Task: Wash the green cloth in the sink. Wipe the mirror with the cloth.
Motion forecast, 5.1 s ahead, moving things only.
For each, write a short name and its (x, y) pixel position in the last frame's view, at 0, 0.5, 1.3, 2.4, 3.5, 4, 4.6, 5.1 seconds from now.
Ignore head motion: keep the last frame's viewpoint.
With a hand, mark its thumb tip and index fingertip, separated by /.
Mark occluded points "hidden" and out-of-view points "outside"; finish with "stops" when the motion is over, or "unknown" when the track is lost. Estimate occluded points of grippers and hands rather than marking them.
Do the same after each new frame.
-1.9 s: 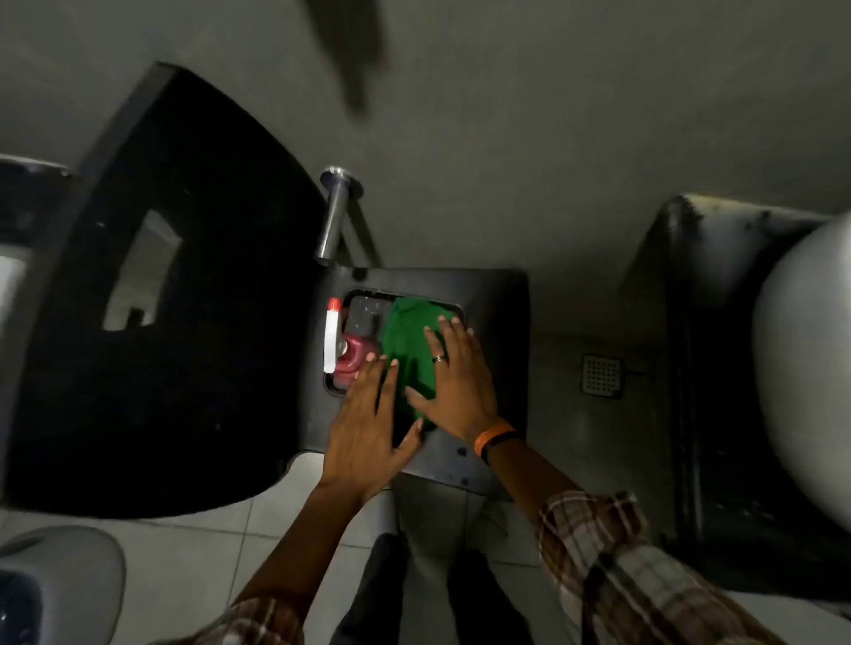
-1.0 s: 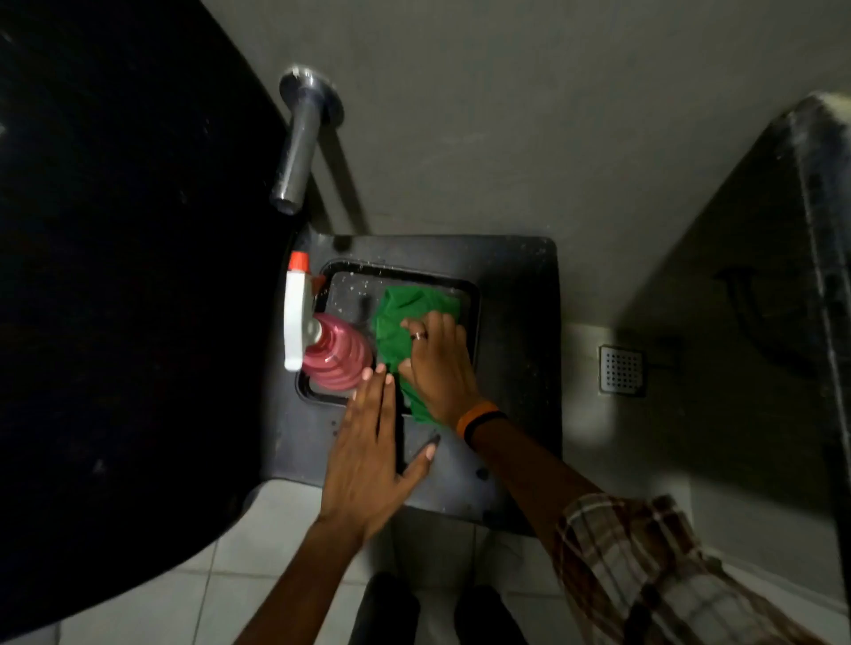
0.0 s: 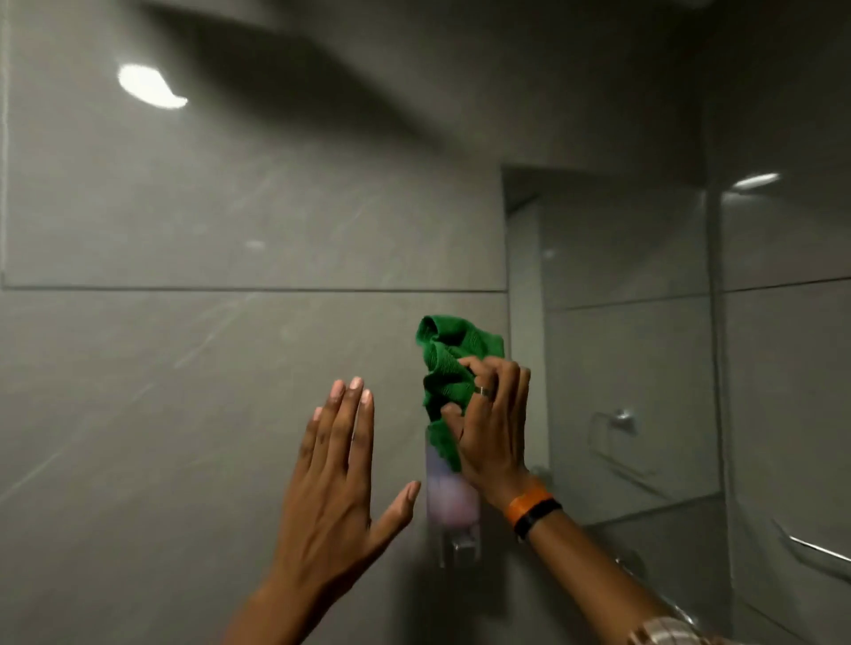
green cloth: (456, 375) (517, 261) (520, 200) (681, 219) (695, 444) (683, 482) (574, 494) (520, 436)
left hand: (418, 459)/(360, 386) (498, 323)/(463, 261) (485, 283)/(454, 228) (481, 294)/(460, 235) (480, 350)/(464, 297) (494, 349)/(470, 294) (494, 347)/(471, 294) (479, 336)/(462, 291)
right hand: (456, 391)/(473, 354) (501, 278)/(519, 242) (505, 206)/(513, 170) (672, 213)/(692, 190) (687, 435)/(711, 423) (672, 468)/(701, 466) (552, 497)/(577, 476) (492, 458)/(503, 423)

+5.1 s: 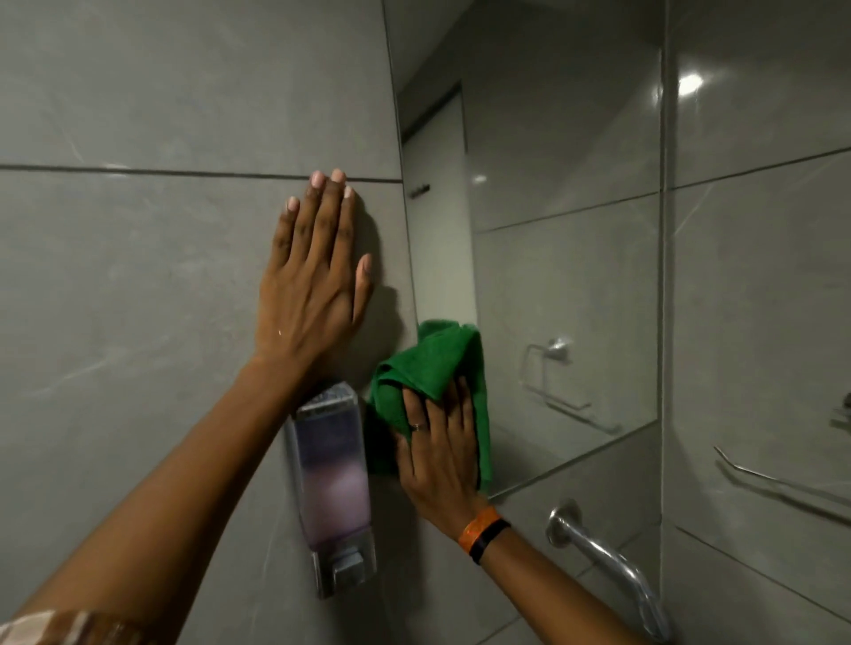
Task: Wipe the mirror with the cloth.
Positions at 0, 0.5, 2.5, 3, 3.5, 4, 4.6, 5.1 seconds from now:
green cloth: (432, 392) (414, 142) (639, 196) (635, 359) (629, 414) (534, 461) (441, 366) (425, 112)
left hand: (361, 252)/(331, 182) (349, 210)/(315, 150) (351, 247)/(330, 172) (377, 255)/(357, 180) (389, 256)/(354, 180) (393, 253)/(361, 178) (377, 250)/(346, 191) (367, 200)/(329, 138)
right hand: (397, 424)/(411, 376) (375, 146)/(390, 93) (630, 187)/(652, 161) (626, 347)/(651, 333) (622, 399)/(649, 394) (519, 452)/(549, 432) (406, 388)/(413, 345) (386, 118)/(393, 64)

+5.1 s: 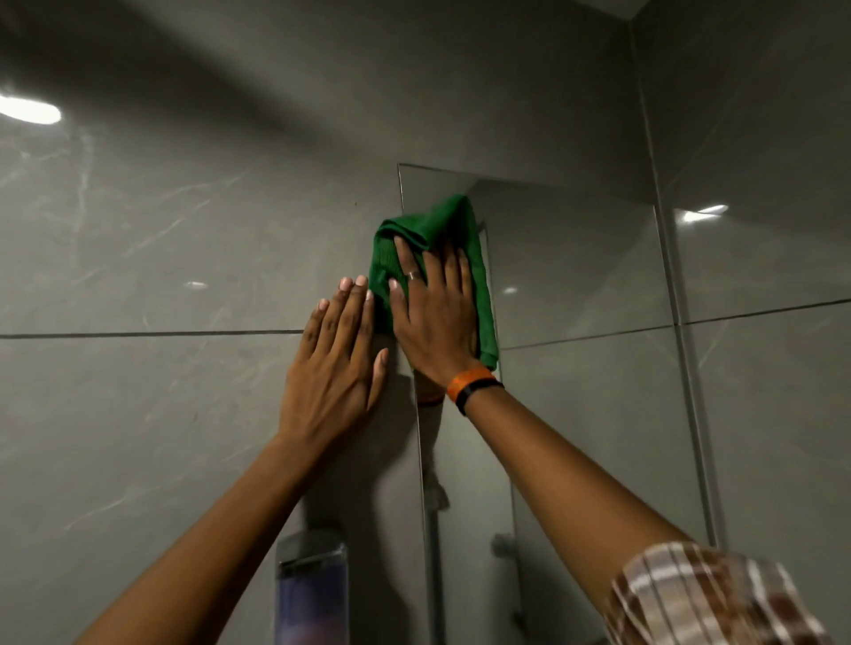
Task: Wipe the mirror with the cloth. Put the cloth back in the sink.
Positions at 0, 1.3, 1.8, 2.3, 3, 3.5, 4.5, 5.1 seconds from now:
green cloth: (432, 270) (634, 237) (655, 349) (677, 542) (531, 635) outside hidden hidden
left hand: (376, 345)/(349, 293) (383, 363)/(365, 297) (381, 372)/(366, 305) (388, 385)/(372, 325) (350, 400)/(325, 343) (147, 577)/(137, 495) unknown
right hand: (398, 276)/(406, 235) (627, 224)/(641, 201) (646, 349)/(660, 323) (673, 524)/(696, 509) (509, 622)/(545, 598) outside/(440, 640) unknown

